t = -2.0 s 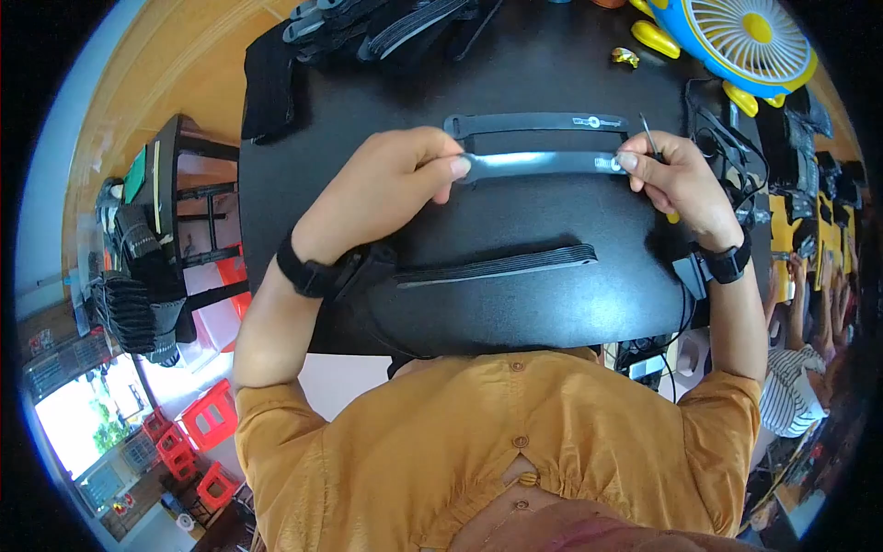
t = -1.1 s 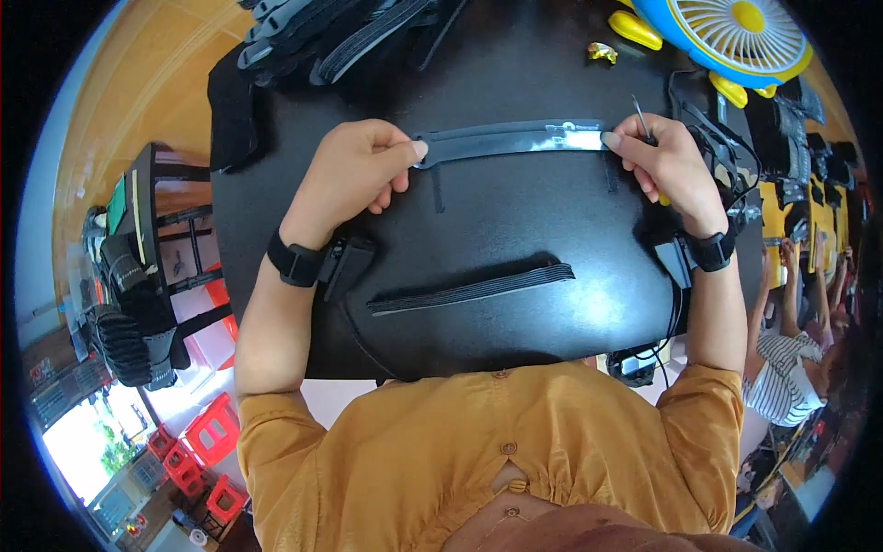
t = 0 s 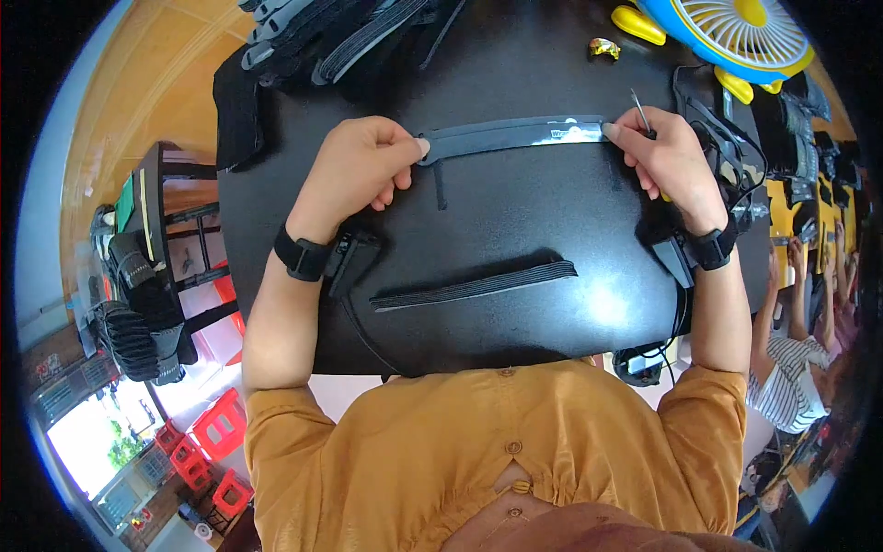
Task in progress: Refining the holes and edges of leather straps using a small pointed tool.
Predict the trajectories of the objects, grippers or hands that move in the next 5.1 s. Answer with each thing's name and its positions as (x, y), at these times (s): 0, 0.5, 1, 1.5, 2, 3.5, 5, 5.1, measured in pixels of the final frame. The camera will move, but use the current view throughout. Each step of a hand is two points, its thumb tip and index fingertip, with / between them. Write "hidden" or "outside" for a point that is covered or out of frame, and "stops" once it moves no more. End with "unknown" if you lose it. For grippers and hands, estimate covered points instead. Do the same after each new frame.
yellow-handled pointed tool: (650, 141) (646, 139) (646, 137) (642, 135) (653, 134) (563, 323) (476, 319) (476, 319)
gray strap with white logo: (515, 137) (515, 134) (517, 132) (514, 131) (518, 132) (505, 161) stops
stack of gray straps: (476, 286) (476, 286) (476, 286) (476, 286) (476, 286) (519, 270) (383, 222) (383, 221)
left hand: (424, 145)/(413, 160) (421, 144)/(411, 160) (423, 141)/(411, 159) (420, 143)/(411, 157) (417, 138)/(406, 155) (485, 380)/(511, 357) (403, 278)/(433, 258) (403, 277)/(433, 258)
right hand: (611, 128)/(617, 141) (611, 129)/(612, 138) (608, 129)/(611, 136) (608, 128)/(609, 134) (623, 121)/(622, 120) (542, 296)/(503, 284) (478, 319)/(467, 315) (477, 320)/(467, 315)

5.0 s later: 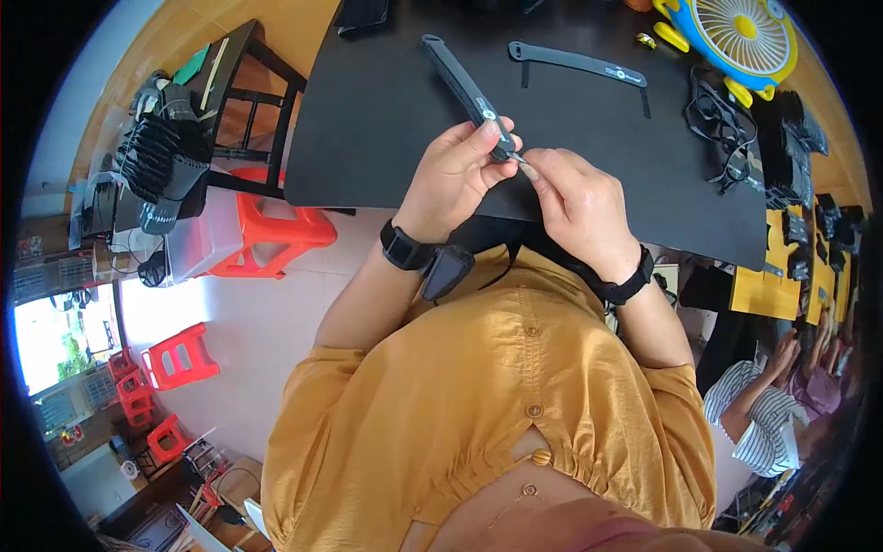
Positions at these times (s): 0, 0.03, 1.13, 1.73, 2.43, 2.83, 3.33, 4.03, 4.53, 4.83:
stack of gray straps: (468, 97) (468, 97) (461, 98) (462, 98) (464, 96) (466, 101) (461, 106) (459, 105) (459, 107) (449, 109)
left hand: (483, 123)/(507, 123) (483, 122)/(507, 123) (489, 124)/(508, 129) (477, 117)/(506, 125) (491, 123)/(509, 127) (497, 123)/(512, 136) outside/(549, 471) (571, 544)/(565, 446) (494, 167)/(483, 206) (484, 127)/(501, 182)
right hand: (539, 174)/(532, 164) (538, 174)/(531, 164) (541, 162)/(538, 159) (538, 170)/(531, 161) (542, 172)/(538, 164) (541, 169)/(516, 134) (536, 171)/(507, 143) (540, 175)/(506, 145) (537, 174)/(512, 144) (533, 178)/(506, 148)

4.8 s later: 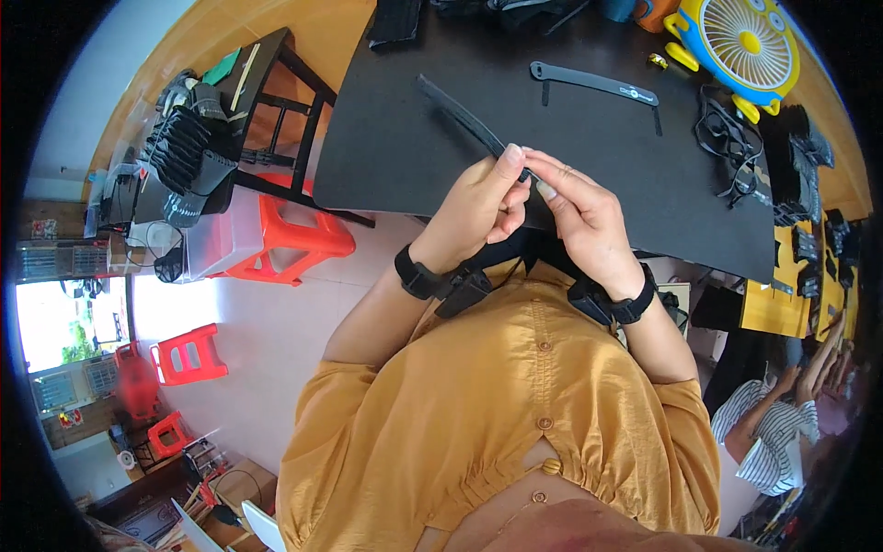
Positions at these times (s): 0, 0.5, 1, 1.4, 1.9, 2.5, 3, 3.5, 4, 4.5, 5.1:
yellow-handled pointed tool: (548, 190) (546, 194) (537, 188) (529, 183) (557, 178) (570, 158) (648, 138) (754, 159) (668, 165) (692, 149) (686, 121)
stack of gray straps: (475, 124) (454, 132) (502, 130) (479, 119) (487, 107) (533, 115) (559, 137) (455, 103) (510, 98) stops
gray strap with white logo: hidden hidden hidden hidden hidden hidden (605, 124) (704, 126) (593, 175) (624, 150) (595, 95)
left hand: (508, 141)/(522, 194) (523, 167)/(515, 206) (517, 179)/(502, 199) (499, 171)/(497, 202) (503, 181)/(501, 212) (532, 179)/(532, 163) (520, 181)/(526, 172) (437, 132)/(451, 143) (544, 169)/(553, 141) (576, 177)/(575, 184) (541, 78)/(530, 88)
right hand: (552, 191)/(528, 162) (550, 198)/(529, 169) (542, 198)/(522, 175) (530, 192)/(514, 168) (523, 169)/(522, 161) (536, 157)/(528, 148) (656, 94)/(632, 96) (785, 135)/(763, 123) (671, 131)/(631, 119) (684, 121)/(658, 104) (658, 111)/(662, 124)

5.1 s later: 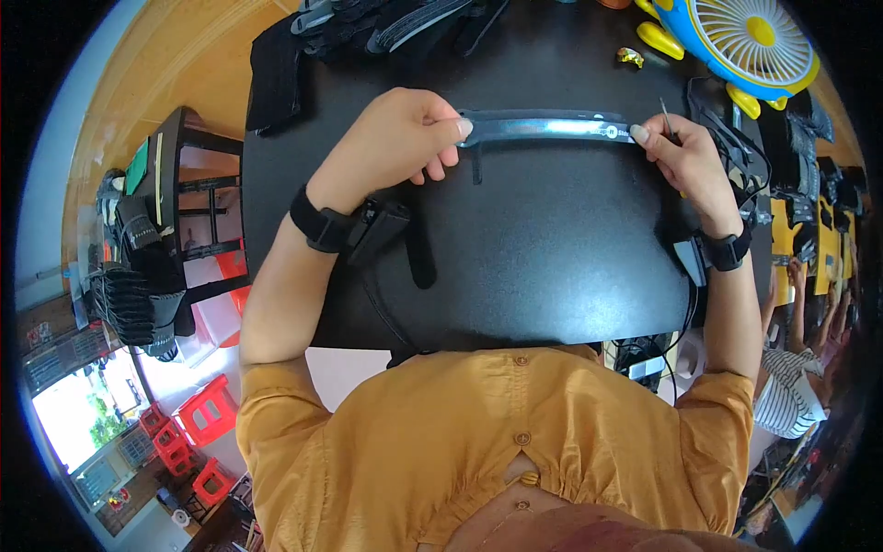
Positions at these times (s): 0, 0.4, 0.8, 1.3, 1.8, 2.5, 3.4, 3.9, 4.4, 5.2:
yellow-handled pointed tool: (672, 139) (669, 142) (669, 146) (664, 144) (668, 135) hidden (436, 266) (450, 251) (465, 270) (495, 309)
stack of gray straps: (418, 241) (418, 241) (418, 241) (418, 241) (418, 241) (418, 241) (398, 237) (427, 226) (432, 282) (362, 271)
left hand: (471, 126)/(461, 137) (463, 132)/(451, 142) (462, 133)/(447, 147) (462, 132)/(445, 146) (464, 128)/(443, 134) outside outside outside (446, 356)/(465, 328) (420, 272)/(445, 236)
right hand: (635, 131)/(640, 143) (632, 139)/(638, 148) (634, 138)/(638, 144) (634, 135)/(638, 143) (641, 129)/(641, 126) (641, 142)/(628, 126) (420, 281)/(428, 245) (433, 261)/(442, 236) (498, 276)/(484, 256) (497, 317)/(493, 303)

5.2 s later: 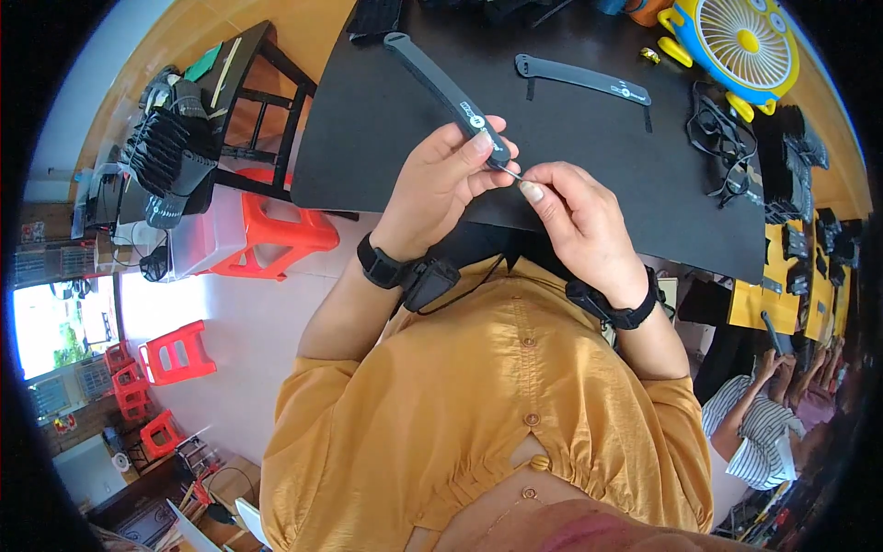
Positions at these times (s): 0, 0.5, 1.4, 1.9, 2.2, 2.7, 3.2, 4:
stack of gray straps: (446, 94) (454, 100) (448, 106) (455, 108) (458, 110) stops
left hand: (477, 135)/(499, 123) (476, 132)/(503, 128) (476, 135)/(505, 136) (473, 138)/(506, 140) (473, 141)/(507, 145) (477, 150)/(505, 152) (475, 146)/(501, 153) (479, 146)/(502, 162)
right hand: (534, 192)/(531, 182) (544, 187)/(540, 178) (547, 182)/(541, 175) (546, 191)/(539, 181) (548, 198)/(538, 186) (551, 202)/(541, 189) (543, 199)/(535, 192) (530, 191)/(503, 157)

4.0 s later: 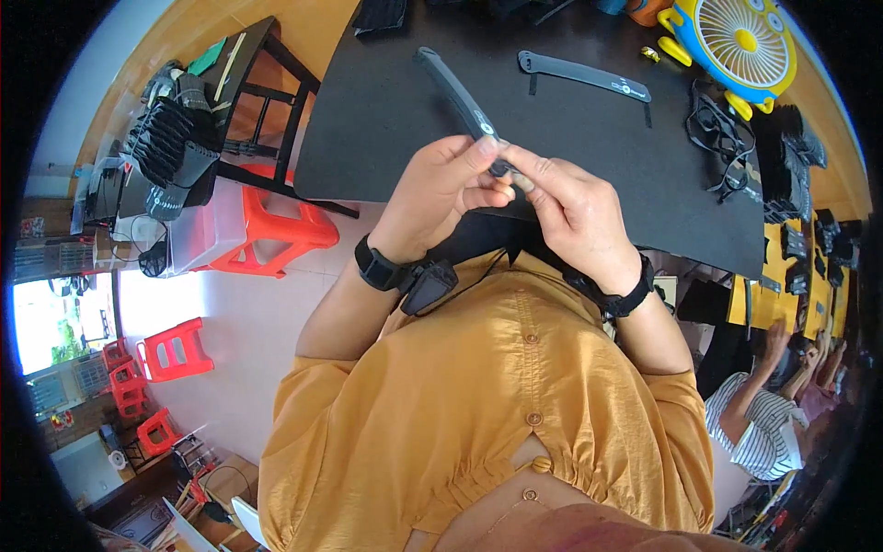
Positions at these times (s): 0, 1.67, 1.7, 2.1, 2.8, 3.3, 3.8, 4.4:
yellow-handled pointed tool: (524, 182) (528, 165) (528, 162) (546, 126) (625, 120) (722, 151) (647, 142) (671, 128)
stack of gray straps: (464, 105) (438, 113) (438, 110) (498, 97) (529, 112) (430, 95) (425, 146) (425, 146)
gray strap with white logo: hidden hidden hidden (500, 144) (576, 99) (677, 115) (589, 133) (576, 100)
left hand: (484, 137)/(505, 154) (484, 175)/(478, 203) (483, 173)/(478, 201) (480, 171)/(481, 171) (474, 177)/(477, 157) (407, 125)/(403, 111) (538, 164)/(549, 140) (523, 90)/(516, 96)
right hand: (534, 183)/(508, 148) (492, 157)/(494, 152) (492, 153)/(493, 149) (508, 120)/(502, 126) (637, 66)/(613, 69) (753, 111)/(730, 108) (647, 98)/(604, 98) (639, 113)/(638, 126)

